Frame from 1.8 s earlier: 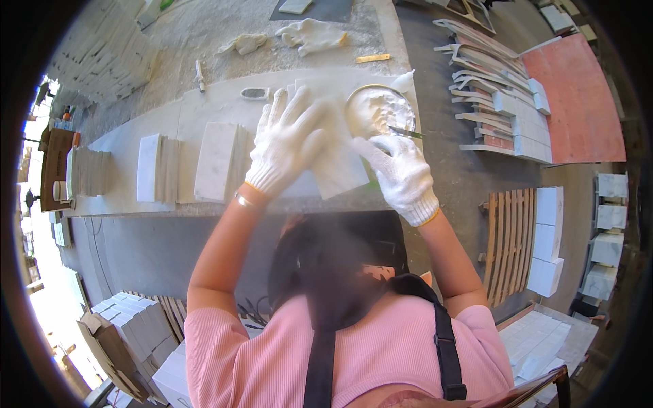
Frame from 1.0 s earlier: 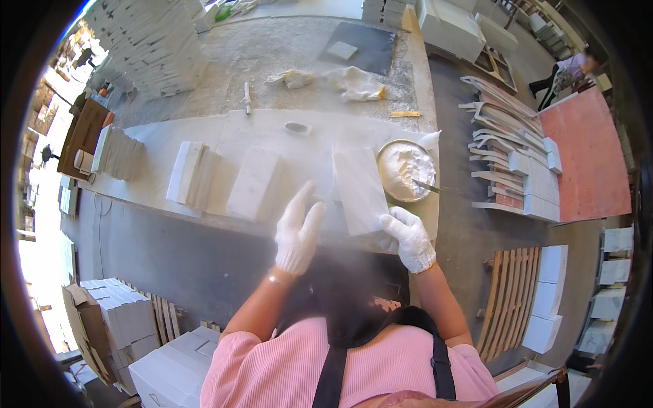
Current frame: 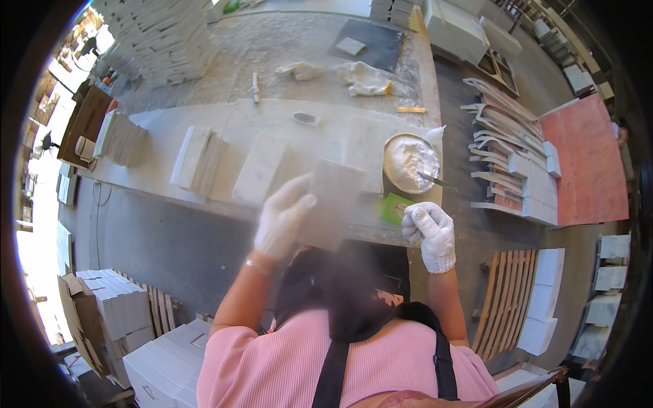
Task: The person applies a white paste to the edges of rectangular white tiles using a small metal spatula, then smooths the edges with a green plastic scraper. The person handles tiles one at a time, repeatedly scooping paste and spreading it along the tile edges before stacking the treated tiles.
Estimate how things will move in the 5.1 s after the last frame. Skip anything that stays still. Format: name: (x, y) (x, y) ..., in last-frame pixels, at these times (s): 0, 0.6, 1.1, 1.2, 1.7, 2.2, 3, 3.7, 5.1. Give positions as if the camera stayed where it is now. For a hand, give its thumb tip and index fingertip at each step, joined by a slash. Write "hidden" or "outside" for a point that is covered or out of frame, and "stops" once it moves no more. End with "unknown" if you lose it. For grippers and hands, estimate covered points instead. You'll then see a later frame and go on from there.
white rectangular marble tile: (331, 204) (262, 162) (261, 162) (261, 162) (261, 162) (261, 162) (261, 162) hidden hidden
white rectangular marble tile: (363, 151) (363, 151) (363, 151) (363, 151) (363, 151) (361, 192) (384, 236) (260, 159) (256, 160)
white rectangular marble tile: hidden hidden hidden hidden hidden (367, 147) (367, 147) (367, 147) (361, 190)
left hand: (311, 200)/(312, 178) (268, 157)/(262, 133) (381, 180)/(393, 156) (370, 207)/(385, 186) (325, 205)/(324, 181) (330, 223)/(337, 219) (363, 253)/(367, 241) (248, 168)/(252, 163) (320, 205)/(337, 214)
right hand: (415, 209)/(407, 212) (399, 206)/(398, 190) (402, 215)/(393, 212) (401, 218)/(392, 216) (389, 214)/(391, 187) (391, 226)/(385, 219) (426, 196)/(412, 201) (416, 202)/(404, 196) (395, 207)/(372, 215)

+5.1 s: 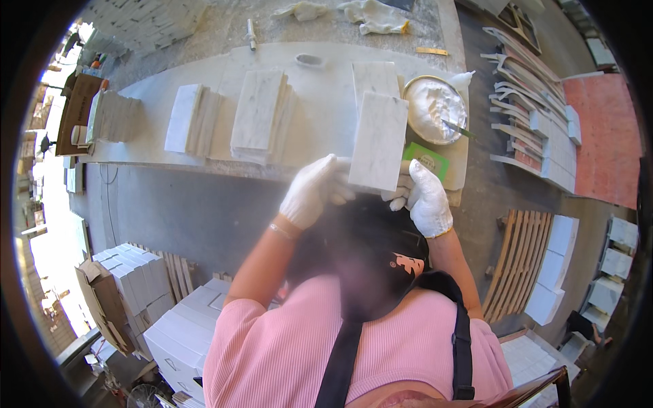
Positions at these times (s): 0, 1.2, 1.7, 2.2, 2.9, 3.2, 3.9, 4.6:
white rectangular marble tile: (379, 141) (375, 180) (293, 129) (260, 109) stops
white rectangular marble tile: (374, 81) (374, 81) (374, 81) (374, 81) (374, 105) (377, 143) (379, 144) (377, 176)
left hand: (331, 156)/(351, 166) (352, 202)/(356, 187) (277, 153)/(283, 151) (242, 120)/(231, 111) (359, 147)/(355, 133) (336, 162)/(344, 162) (348, 157)/(357, 162) (359, 166)/(365, 159)
right hand: (417, 160)/(390, 167) (447, 146)/(427, 151) (433, 149)/(416, 153) (427, 149)/(416, 143) (404, 161)/(407, 135) (409, 177)/(397, 168) (408, 162)/(389, 166) (390, 207)/(384, 199)

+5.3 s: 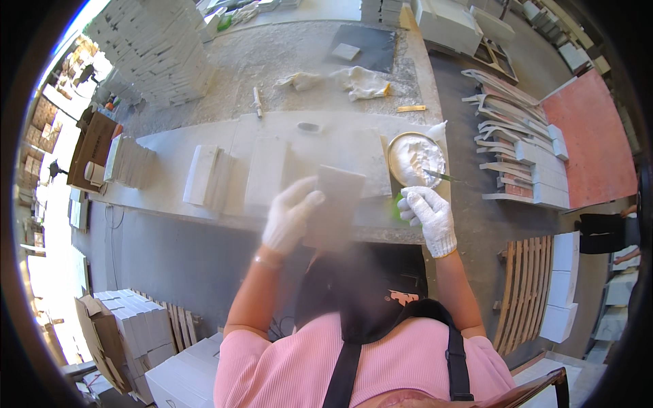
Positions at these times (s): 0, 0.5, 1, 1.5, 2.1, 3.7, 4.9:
white rectangular marble tile: (334, 209) (270, 176) (282, 176) stops
left hand: (318, 195)/(318, 179) (260, 151)/(247, 133) (269, 141)/(260, 128) (271, 140)/(264, 132) (270, 140)/(264, 133) (271, 136)/(260, 133) (273, 133)/(262, 133)
right hand: (411, 193)/(404, 191) (388, 208)/(387, 199) (440, 263)/(437, 257) (430, 300)/(432, 298) (524, 289)/(541, 292) (437, 303)/(434, 304) (436, 303)/(435, 304)

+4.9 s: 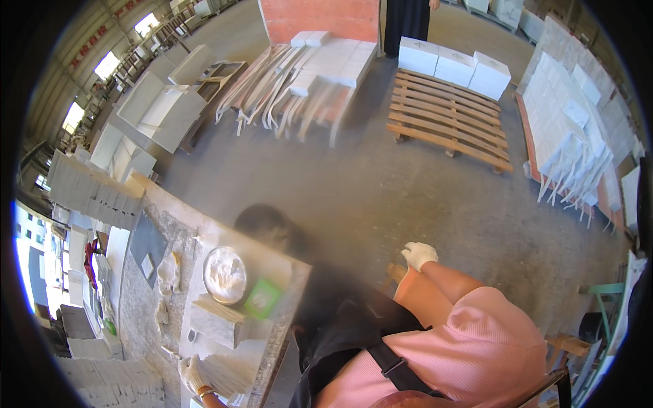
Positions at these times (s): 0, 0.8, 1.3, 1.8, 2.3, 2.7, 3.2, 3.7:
left hand: (194, 355)/(193, 360) (191, 342)/(186, 344) (233, 255)/(224, 253) (235, 252)/(226, 250) (228, 257)/(219, 256) (188, 328)/(186, 331) (187, 348)/(187, 347) (190, 352)/(191, 352)
right hand: (405, 252)/(408, 249) (409, 252)/(413, 251) (444, 270)/(458, 258) (473, 402)/(473, 406) (454, 406)/(456, 407) (491, 368)/(482, 366) (472, 295)/(477, 284) (477, 383)/(482, 382)

